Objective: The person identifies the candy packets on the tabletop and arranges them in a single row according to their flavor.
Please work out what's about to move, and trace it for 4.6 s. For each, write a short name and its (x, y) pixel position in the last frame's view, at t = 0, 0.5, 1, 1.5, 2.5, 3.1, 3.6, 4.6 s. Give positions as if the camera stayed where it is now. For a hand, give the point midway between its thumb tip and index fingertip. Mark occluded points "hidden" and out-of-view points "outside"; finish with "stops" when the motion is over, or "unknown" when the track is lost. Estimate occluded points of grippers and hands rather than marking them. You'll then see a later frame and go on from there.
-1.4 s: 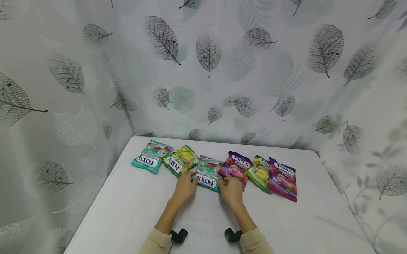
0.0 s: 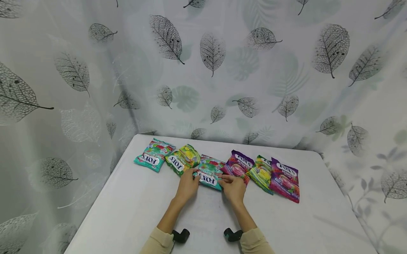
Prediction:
teal Fox's candy packet: (210, 172) (210, 171) (209, 171) (205, 169) (198, 170) (192, 172) (187, 173) (177, 178)
left hand: (200, 173) (200, 172) (198, 172) (194, 172) (186, 173) (180, 175) (175, 177) (164, 181)
right hand: (222, 178) (222, 177) (220, 176) (217, 175) (210, 175) (205, 176) (200, 177) (189, 182)

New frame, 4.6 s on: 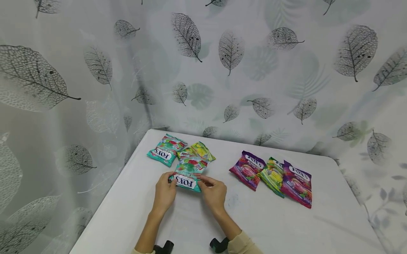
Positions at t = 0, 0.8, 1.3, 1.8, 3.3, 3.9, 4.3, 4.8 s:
teal Fox's candy packet: (189, 174) (181, 177) (174, 179) (168, 181) (160, 184) (159, 184) (159, 185) (157, 186)
left hand: (176, 176) (166, 179) (160, 182) (154, 184) (144, 188) (143, 189) (142, 189) (140, 191)
right hand: (201, 179) (191, 182) (185, 186) (179, 188) (170, 191) (170, 192) stops

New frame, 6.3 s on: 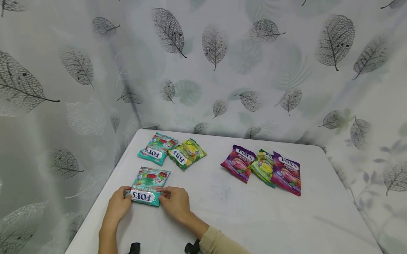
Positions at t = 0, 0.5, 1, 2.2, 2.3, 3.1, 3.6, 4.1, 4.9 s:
left hand: (131, 191) (131, 183) (136, 169) (140, 153) (140, 151) (144, 149) stops
right hand: (162, 194) (163, 184) (164, 171) (167, 163) (167, 164) (168, 157) (167, 156) (166, 155) (165, 153)

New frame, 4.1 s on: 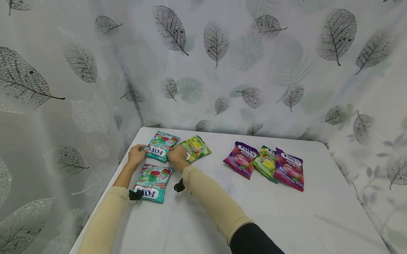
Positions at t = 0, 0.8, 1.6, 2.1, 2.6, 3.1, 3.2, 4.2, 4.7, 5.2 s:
teal Fox's candy packet: (162, 146) (160, 146) (160, 143) (162, 144) (165, 146) (168, 150) (169, 150) (173, 159) (174, 166) (176, 169)
left hand: (148, 148) (147, 148) (146, 146) (148, 147) (151, 149) (153, 153) (153, 154) (157, 164) (159, 171) (160, 174)
right hand: (169, 152) (168, 150) (169, 148) (171, 148) (175, 151) (178, 155) (178, 155) (183, 165) (186, 171) (187, 174)

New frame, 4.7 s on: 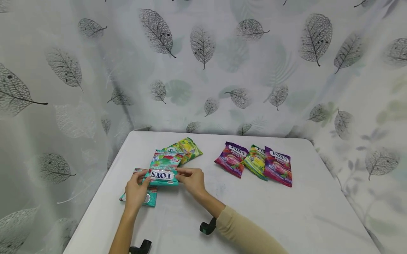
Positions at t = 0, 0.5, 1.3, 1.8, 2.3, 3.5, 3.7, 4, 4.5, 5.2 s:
teal Fox's candy packet: (165, 168) (167, 171) (170, 177) (173, 180) (173, 183) (173, 187) stops
left hand: (149, 174) (151, 177) (156, 182) (158, 186) (159, 189) (159, 194) (159, 194) (159, 195) (160, 193) (167, 179)
right hand: (177, 172) (179, 176) (183, 181) (185, 185) (186, 188) (186, 193) (186, 193) (187, 194) (188, 193) (193, 177)

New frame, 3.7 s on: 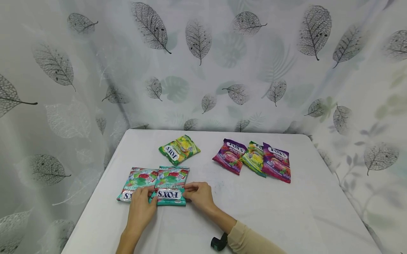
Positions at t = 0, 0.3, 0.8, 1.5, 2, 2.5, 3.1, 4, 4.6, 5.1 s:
left hand: (157, 194) (157, 194) (158, 192) (165, 178) (173, 167) (173, 160) (176, 162) (174, 155) (172, 151) (173, 147)
right hand: (184, 192) (185, 193) (186, 192) (191, 176) (196, 160) (197, 152) (194, 146) (195, 147) (196, 147) (200, 146)

